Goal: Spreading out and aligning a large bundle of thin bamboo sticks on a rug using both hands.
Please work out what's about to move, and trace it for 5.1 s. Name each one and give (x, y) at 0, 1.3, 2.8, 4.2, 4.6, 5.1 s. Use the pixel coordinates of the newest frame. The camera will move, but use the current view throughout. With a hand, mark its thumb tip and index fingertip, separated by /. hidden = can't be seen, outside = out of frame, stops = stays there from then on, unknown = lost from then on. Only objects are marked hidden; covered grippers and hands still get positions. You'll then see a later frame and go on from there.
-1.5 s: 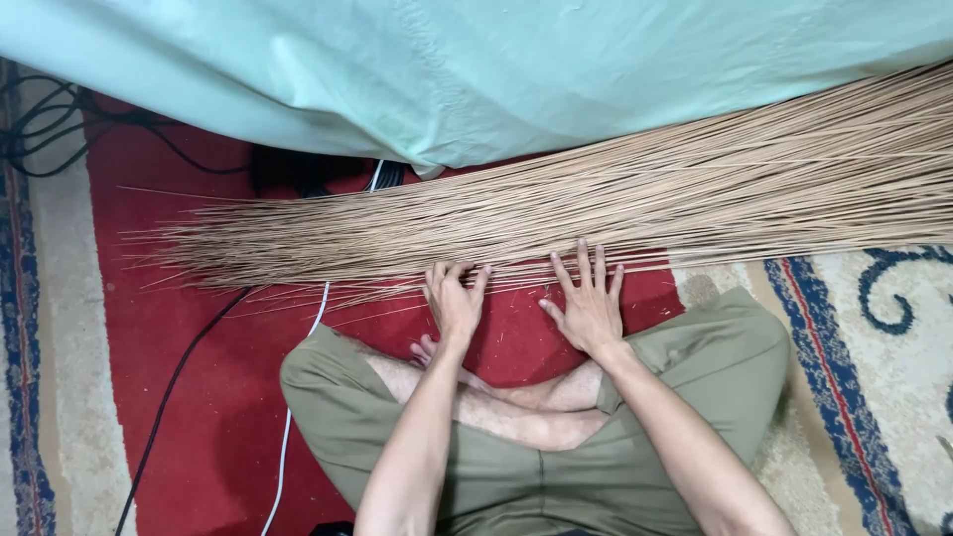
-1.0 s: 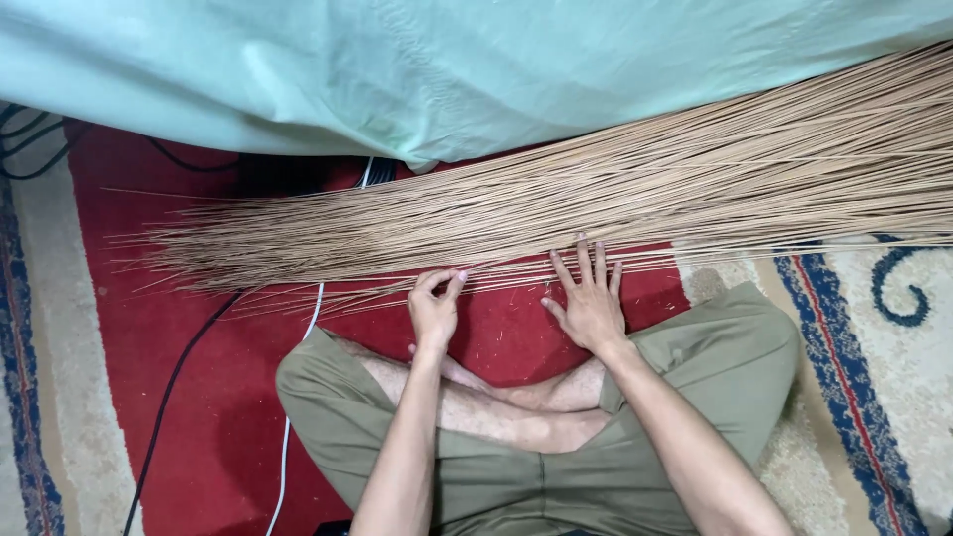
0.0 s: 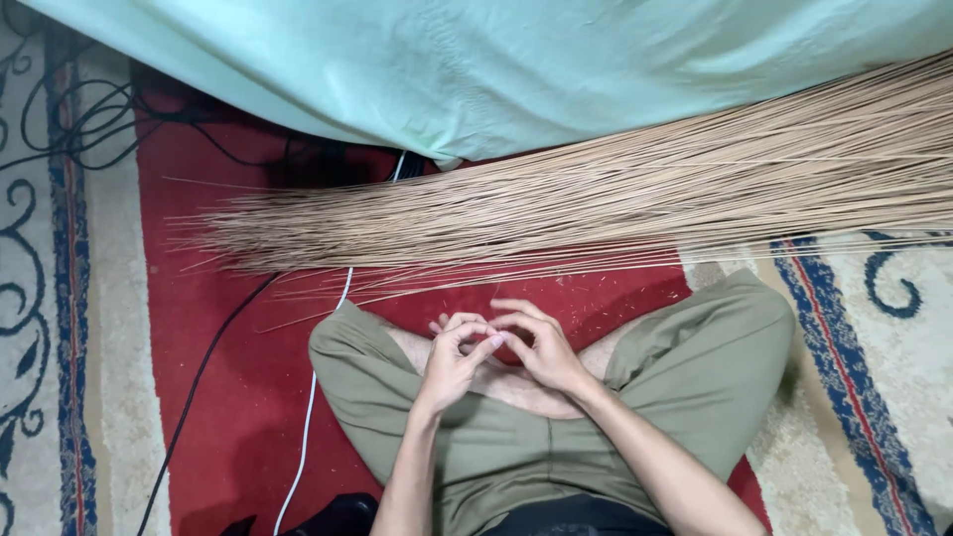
bundle of thin bamboo sticks: (625, 197) (625, 197) (599, 196) (612, 198) (607, 215) (593, 215)
left hand: (500, 342)/(499, 340) (843, 359)/(860, 317) (528, 290)/(507, 235) (526, 278)/(538, 229) (561, 285)/(546, 237) (540, 276)/(517, 230)
right hand: (502, 338)/(489, 327) (934, 389)/(941, 389) (641, 259)/(631, 223) (628, 230)/(659, 184) (642, 234)/(674, 202) (630, 246)/(659, 199)

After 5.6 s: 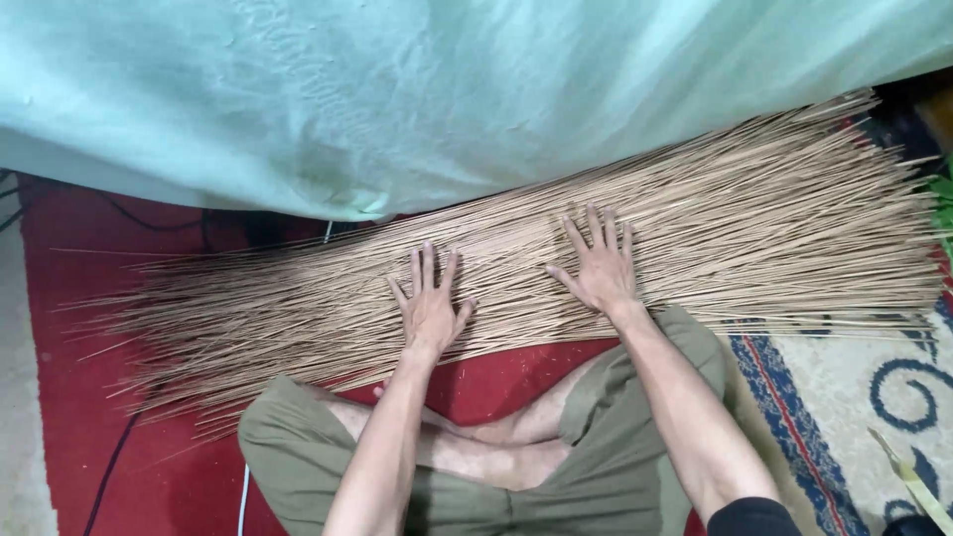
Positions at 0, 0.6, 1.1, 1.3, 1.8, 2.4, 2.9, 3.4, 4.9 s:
bundle of thin bamboo sticks: (529, 265) (551, 261) (552, 267) (530, 269) (490, 277) (498, 258) (533, 254) (534, 251) (520, 248)
left hand: (471, 300)/(453, 252) (483, 317)/(488, 263) (460, 291)/(437, 273) (407, 292)/(400, 263) (384, 301)/(346, 247) (374, 313)/(326, 278) (399, 337)/(383, 311) (401, 344)/(384, 313) (436, 265)/(404, 222)
right hand: (547, 267)/(567, 221) (562, 276)/(575, 258) (559, 280)/(571, 273) (558, 277)/(569, 243) (555, 288)/(563, 236) (545, 277)/(556, 233) (542, 300)/(557, 269) (542, 304)/(561, 275) (521, 228)/(546, 180)

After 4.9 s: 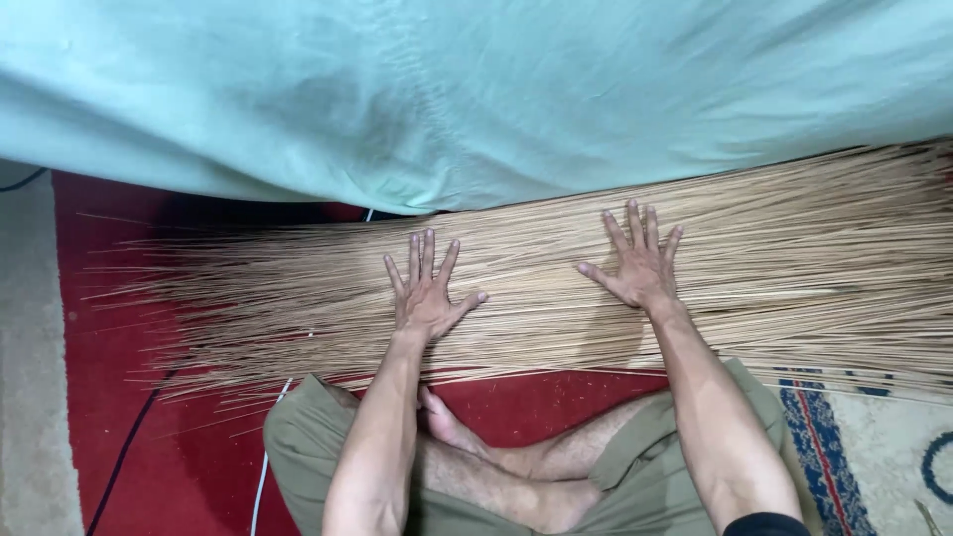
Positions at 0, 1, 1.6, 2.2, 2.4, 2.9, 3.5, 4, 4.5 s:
bundle of thin bamboo sticks: (573, 286) (573, 290) (560, 285) (554, 292) (554, 292) (560, 295) (547, 298) (547, 289) (550, 285)
left hand: (485, 294)/(455, 244) (510, 327)/(504, 296) (497, 303)/(485, 270) (484, 311)/(469, 287) (483, 342)/(467, 315) (504, 319)/(479, 274) (508, 367)/(482, 318) (519, 367)/(490, 289) (524, 374)/(499, 309)
right hand: (576, 264)/(606, 216) (599, 307)/(616, 270) (600, 278)/(621, 249) (612, 304)/(624, 297) (608, 316)/(624, 316) (593, 265)/(611, 237) (595, 348)/(623, 311) (590, 294)/(609, 255) (600, 316)/(625, 299)

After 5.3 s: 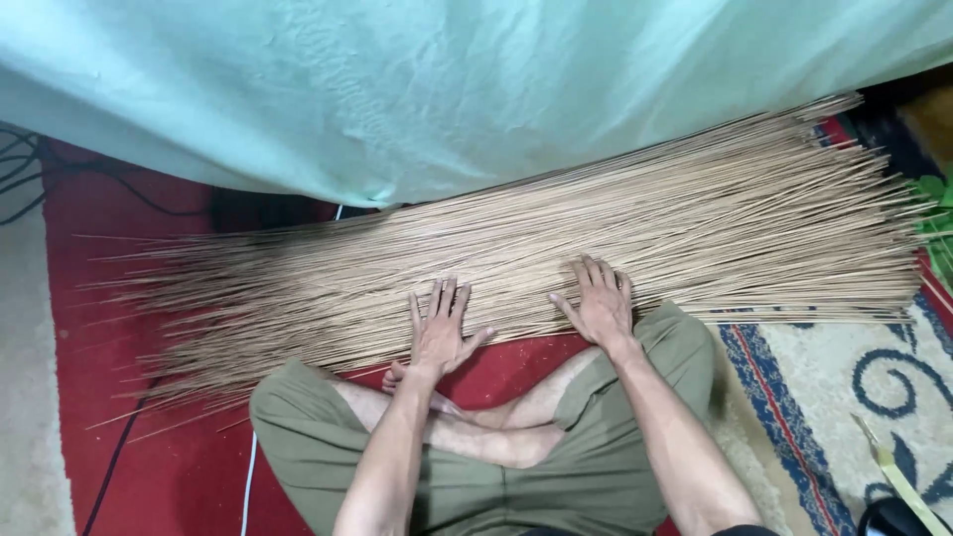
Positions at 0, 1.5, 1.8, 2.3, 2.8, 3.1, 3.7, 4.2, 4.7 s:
bundle of thin bamboo sticks: (518, 265) (526, 264) (529, 259) (532, 265) (521, 272) (516, 284) (475, 300) (509, 283) (510, 265)
left hand: (492, 330)/(468, 287) (484, 342)/(473, 294) (484, 361)/(476, 307) (379, 336)/(327, 317) (337, 339)/(297, 327) (327, 332)/(276, 331) (364, 398)/(339, 373) (423, 379)/(404, 340) (467, 360)/(457, 308)
right hand: (551, 296)/(570, 263) (578, 332)/(578, 270) (548, 340)/(576, 279) (550, 336)/(576, 282) (550, 340)/(576, 285) (572, 314)/(584, 287) (395, 368)/(400, 324) (439, 353)/(447, 309) (585, 295)/(602, 265)

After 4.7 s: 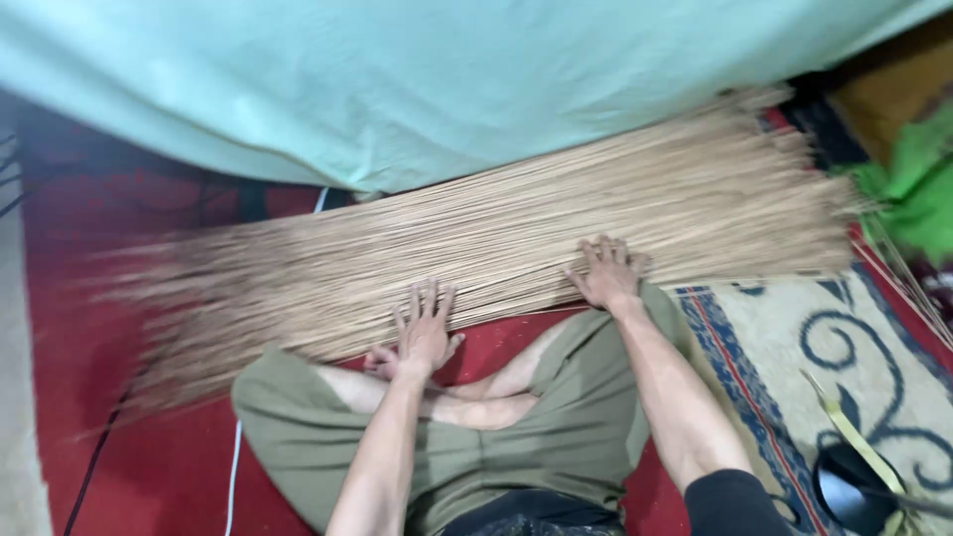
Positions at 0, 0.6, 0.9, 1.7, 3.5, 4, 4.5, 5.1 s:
bundle of thin bamboo sticks: (499, 246) (517, 244) (524, 238) (633, 216) (679, 212) (633, 228) (627, 223) (624, 220)
left hand: (462, 336)/(450, 288) (456, 321)/(449, 287) (492, 325)/(487, 278) (621, 276)/(670, 249) unknown
right hand: (570, 272)/(584, 245) (562, 297)/(577, 264) (621, 259)/(637, 238) (905, 200)/(932, 214) (929, 126)/(926, 152) (932, 120)/outside (950, 141)/outside (948, 190)/(951, 190)

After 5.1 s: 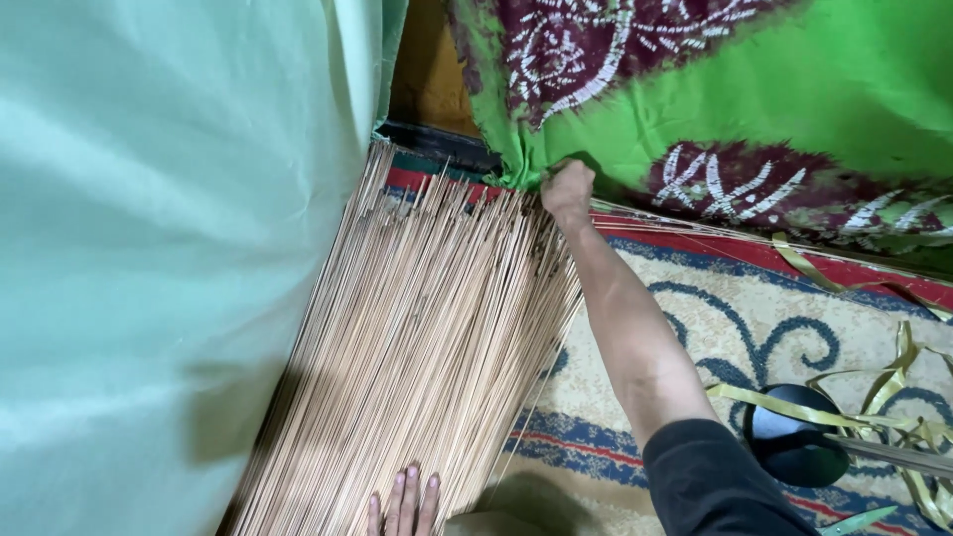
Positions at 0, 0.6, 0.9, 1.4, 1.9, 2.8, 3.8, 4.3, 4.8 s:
bundle of thin bamboo sticks: (365, 469) (366, 465) (376, 462) (366, 490) (354, 514) outside outside outside outside
left hand: (431, 498)/(432, 477) (426, 507)/(438, 472) (457, 524)/(452, 467) (449, 487)/(409, 425) (468, 471)/(410, 427) (363, 463)/(298, 454) (361, 511)/(298, 492) (377, 515)/(311, 491) (361, 472)/(298, 449)
right hand: (548, 182)/(550, 179) (549, 163)/(559, 210) (562, 178)/(583, 169) (475, 347)/(467, 292) (486, 360)/(476, 307) (360, 377)/(347, 320) (360, 408)/(348, 356) (357, 433)/(337, 369) (333, 399)/(316, 343)

